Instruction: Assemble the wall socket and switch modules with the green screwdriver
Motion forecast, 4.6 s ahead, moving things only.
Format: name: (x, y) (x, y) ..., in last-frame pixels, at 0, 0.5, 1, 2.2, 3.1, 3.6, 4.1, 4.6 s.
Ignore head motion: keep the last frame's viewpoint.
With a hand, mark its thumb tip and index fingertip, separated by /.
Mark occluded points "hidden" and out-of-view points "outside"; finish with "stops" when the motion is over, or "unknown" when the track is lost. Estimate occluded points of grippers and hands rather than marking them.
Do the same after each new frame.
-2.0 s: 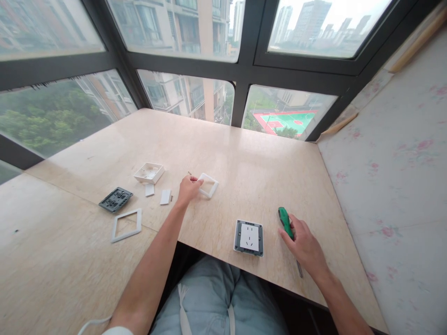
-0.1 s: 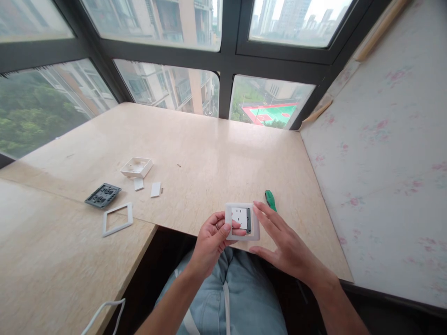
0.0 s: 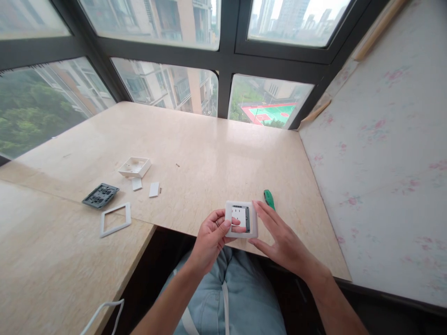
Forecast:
white socket faceplate frame: (241, 220) (241, 211) (239, 219) stops
left hand: (234, 220)/(231, 213) (234, 209)/(230, 205) (234, 239)/(231, 204) (231, 232)/(233, 204) (228, 231)/(231, 203) (231, 232)/(228, 202) (229, 221)/(225, 209) (233, 219)/(229, 208)
right hand: (253, 239)/(255, 203) (251, 229)/(252, 193) (248, 235)/(248, 204) (247, 234)/(245, 206) (253, 232)/(240, 208) (249, 233)/(242, 205) (243, 236)/(249, 209) (244, 233)/(254, 210)

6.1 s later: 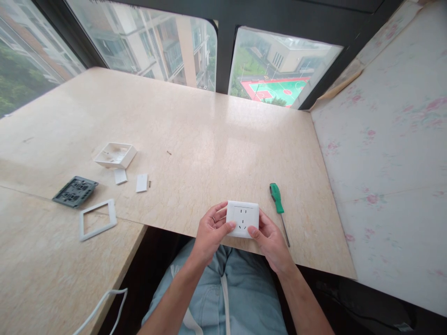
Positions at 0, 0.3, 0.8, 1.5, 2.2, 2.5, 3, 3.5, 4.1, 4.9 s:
white socket faceplate frame: (242, 221) (243, 220) (242, 222) (243, 225) (243, 229) (247, 234) (248, 236) (243, 224) (242, 216) (248, 211)
wall socket module in white box: (242, 220) (243, 219) (242, 221) (243, 224) (243, 227) (247, 229) (248, 231) (243, 223) (242, 216) (247, 210)
left hand: (238, 221)/(229, 204) (239, 220)/(230, 203) (239, 215)/(231, 201) (239, 215)/(233, 206) (239, 212)/(238, 209) (244, 226)/(244, 212) (246, 227)/(245, 213) (235, 208)/(236, 205) (234, 210)/(230, 203) (250, 225)/(240, 209)
right hand: (250, 225)/(249, 205) (251, 223)/(249, 206) (251, 223)/(252, 206) (252, 214)/(248, 212) (251, 215)/(248, 213) (256, 221)/(253, 213) (256, 224)/(254, 215) (248, 224)/(249, 206) (250, 220)/(247, 213) (253, 219)/(252, 211)

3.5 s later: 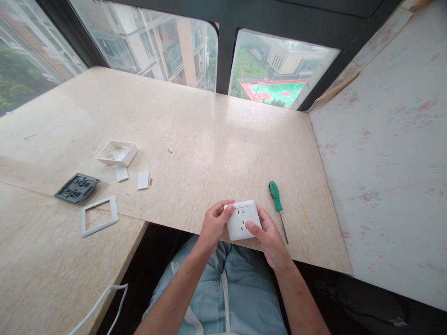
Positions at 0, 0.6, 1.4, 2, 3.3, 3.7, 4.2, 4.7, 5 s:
white socket faceplate frame: (242, 221) (241, 213) (245, 208) (242, 212) (246, 224) (244, 223) (242, 219) (254, 221) (288, 218)
wall socket module in white box: (242, 220) (241, 213) (246, 207) (243, 211) (245, 222) (244, 222) (242, 217) (250, 220) (280, 217)
left hand: (235, 205)/(235, 203) (234, 206)/(230, 200) (249, 221)/(239, 206) (245, 226)/(242, 209) (240, 209)/(241, 214) (237, 206)/(236, 219) (233, 202)/(234, 212) (246, 215)/(245, 212) (246, 215)/(245, 210)
right hand: (247, 220)/(248, 204) (250, 217)/(246, 210) (252, 216)/(251, 208) (254, 216)/(251, 207) (261, 210)/(254, 204) (258, 209)/(251, 205) (245, 224)/(253, 196) (253, 234)/(261, 197) (283, 232)/(288, 195)

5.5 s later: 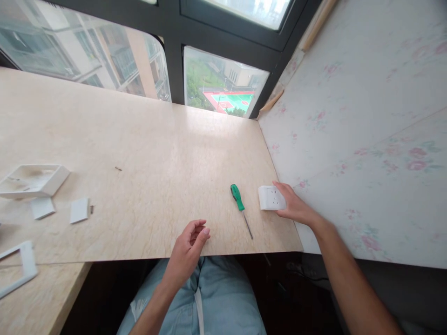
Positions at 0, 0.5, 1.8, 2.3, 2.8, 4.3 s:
open white mounting box: (34, 181) (34, 181) (34, 181) (34, 181) (34, 181) (160, 206)
left hand: (207, 228)/(206, 224) (207, 227)/(205, 225) (112, 230)/(117, 227) outside (8, 232)/outside (177, 220)/(126, 210)
right hand: (278, 209)/(271, 182) (280, 206)/(271, 182) (200, 228)/(192, 218) (231, 207)/(238, 192) (232, 204)/(239, 194) (188, 216)/(188, 202)

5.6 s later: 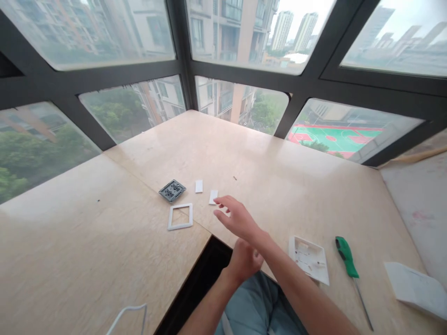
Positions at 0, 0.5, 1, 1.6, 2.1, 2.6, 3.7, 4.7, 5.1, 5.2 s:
dark grey switch module: (172, 191) (168, 191) (195, 174) (296, 205) (314, 227) (319, 254) (310, 251) stops
right hand: (216, 211)/(211, 202) (167, 202)/(173, 184) (191, 187)/(206, 165) (287, 213)/(307, 194) (310, 244)/(328, 216) (319, 273)/(325, 234) (313, 269)/(318, 236) (316, 271)/(325, 240) (318, 273)/(325, 240) unknown

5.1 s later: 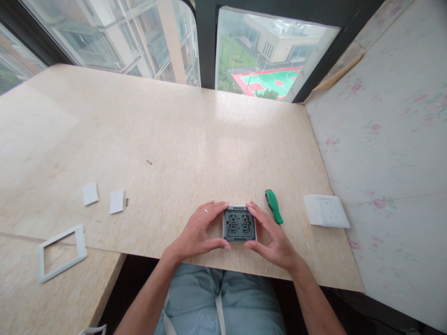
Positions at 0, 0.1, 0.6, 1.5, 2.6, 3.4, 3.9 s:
small metal screw: (149, 162) (149, 162) (149, 162) (149, 162) (204, 202) (228, 220) hidden
left hand: (232, 250)/(230, 204) (232, 250)/(230, 205) (231, 252)/(228, 204) (132, 172)/(137, 166) (200, 205)/(201, 206) (222, 220)/(230, 221) (224, 223)/(232, 225)

